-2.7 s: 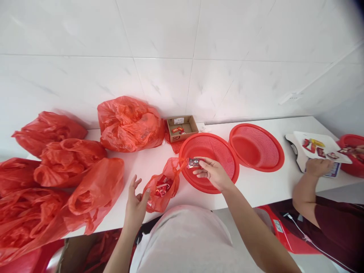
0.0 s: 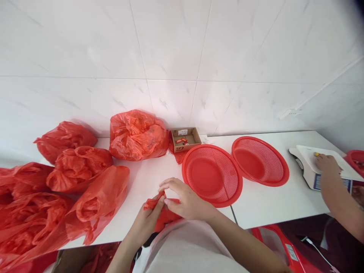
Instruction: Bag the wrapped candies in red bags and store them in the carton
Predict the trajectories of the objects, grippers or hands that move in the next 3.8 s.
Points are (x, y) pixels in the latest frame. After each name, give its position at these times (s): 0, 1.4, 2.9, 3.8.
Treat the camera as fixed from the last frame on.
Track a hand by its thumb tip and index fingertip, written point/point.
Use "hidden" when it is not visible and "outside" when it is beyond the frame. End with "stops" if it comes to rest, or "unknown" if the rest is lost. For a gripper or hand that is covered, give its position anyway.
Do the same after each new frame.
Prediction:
small red plastic bag: (163, 212) (162, 192) (158, 200) (160, 207)
left hand: (165, 201)/(166, 212) (145, 222)/(155, 215) (158, 205)/(161, 201) (156, 202)/(160, 199)
right hand: (166, 202)/(157, 197) (177, 175)/(176, 180) (164, 196)/(157, 192) (163, 200)/(161, 202)

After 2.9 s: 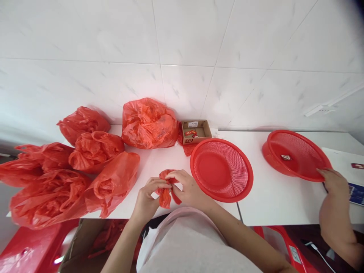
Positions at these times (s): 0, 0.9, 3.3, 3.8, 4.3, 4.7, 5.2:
small red plastic bag: hidden hidden (114, 183) (124, 175) (140, 163) (177, 166) (210, 168)
flat empty red plastic bag: (118, 180) (118, 180) (118, 180) (113, 186) (108, 194) stops
left hand: (167, 192)/(170, 189) (166, 189)/(169, 187) (117, 188)/(114, 183) unknown
right hand: (173, 185)/(167, 180) (172, 188)/(170, 190) (177, 201)/(177, 204) (187, 194)/(187, 197) (176, 184)/(174, 180) (197, 165)/(194, 162) (234, 154)/(232, 150)

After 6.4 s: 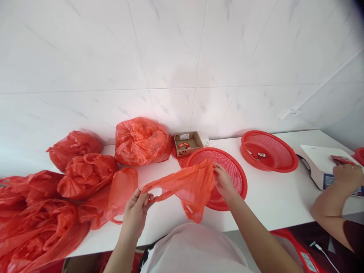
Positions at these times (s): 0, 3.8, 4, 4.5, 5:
small red plastic bag: (189, 187) hidden (177, 183) (171, 194) (172, 194)
round red plastic basket: (269, 151) (219, 171) (220, 174) stops
yellow wrapped candy: hidden (211, 183) (211, 183) (207, 181) (198, 183)
right hand: (211, 167)/(212, 163) (229, 198)/(230, 193) (225, 203)/(223, 196) (209, 183)/(210, 178) unknown

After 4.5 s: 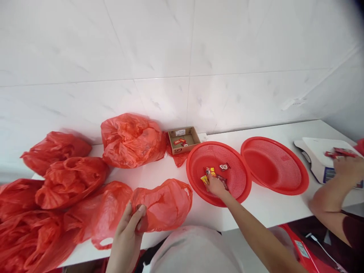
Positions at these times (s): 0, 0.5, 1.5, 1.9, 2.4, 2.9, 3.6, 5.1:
small red plastic bag: (162, 206) (163, 208) (163, 207) (161, 206) (154, 205) (167, 204) (162, 202) (166, 205)
yellow wrapped candy: (205, 180) (197, 184) (174, 193) stops
dark red wrapped candy: (224, 184) (224, 184) (216, 184) (207, 175) (183, 192) (195, 196) (169, 207) (169, 207)
dark red wrapped candy: (220, 179) (220, 179) (220, 178) (208, 177) (160, 200) stops
left hand: (146, 206)/(138, 212) (154, 210)/(147, 215) (148, 207)/(143, 208) (142, 207)/(133, 214) (135, 213)/(128, 215) (150, 206)/(148, 201) (148, 204)/(143, 208) (147, 209)/(144, 209)

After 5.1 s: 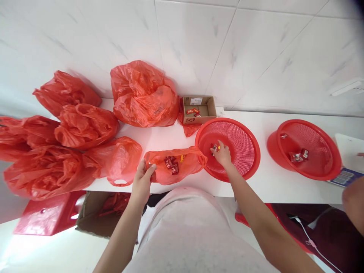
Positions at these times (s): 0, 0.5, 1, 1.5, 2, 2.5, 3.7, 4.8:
small red plastic bag: (173, 165) (174, 164) (171, 166) (169, 167) (172, 172) (172, 180) (172, 190) (175, 176)
bunch of red, white and yellow wrapped candies: (216, 149) (221, 149) (179, 166) (169, 168) hidden hidden hidden hidden
left hand: (156, 165)/(152, 165) (158, 164)/(153, 163) (157, 165)/(153, 164) (151, 173)/(149, 167) (126, 180)/(122, 181) (152, 193)/(152, 193) (166, 185)/(173, 189) (165, 177)/(176, 173)
right hand: (211, 149)/(217, 143) (223, 145)/(217, 144) (178, 168)/(175, 162) (194, 160)/(195, 149) (214, 156)/(216, 147) (199, 179)/(193, 172) (174, 176)/(163, 169) (188, 153)/(184, 157)

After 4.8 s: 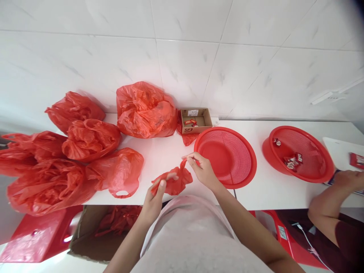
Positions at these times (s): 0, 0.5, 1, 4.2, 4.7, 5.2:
small red plastic bag: (177, 181) (183, 188) (176, 181) (124, 255) (124, 233) hidden
left hand: (168, 182)/(178, 179) (177, 176)/(182, 176) (170, 184)/(176, 184) outside unknown
right hand: (188, 160)/(185, 163) (182, 167)/(179, 165) (181, 178)/(173, 173) unknown

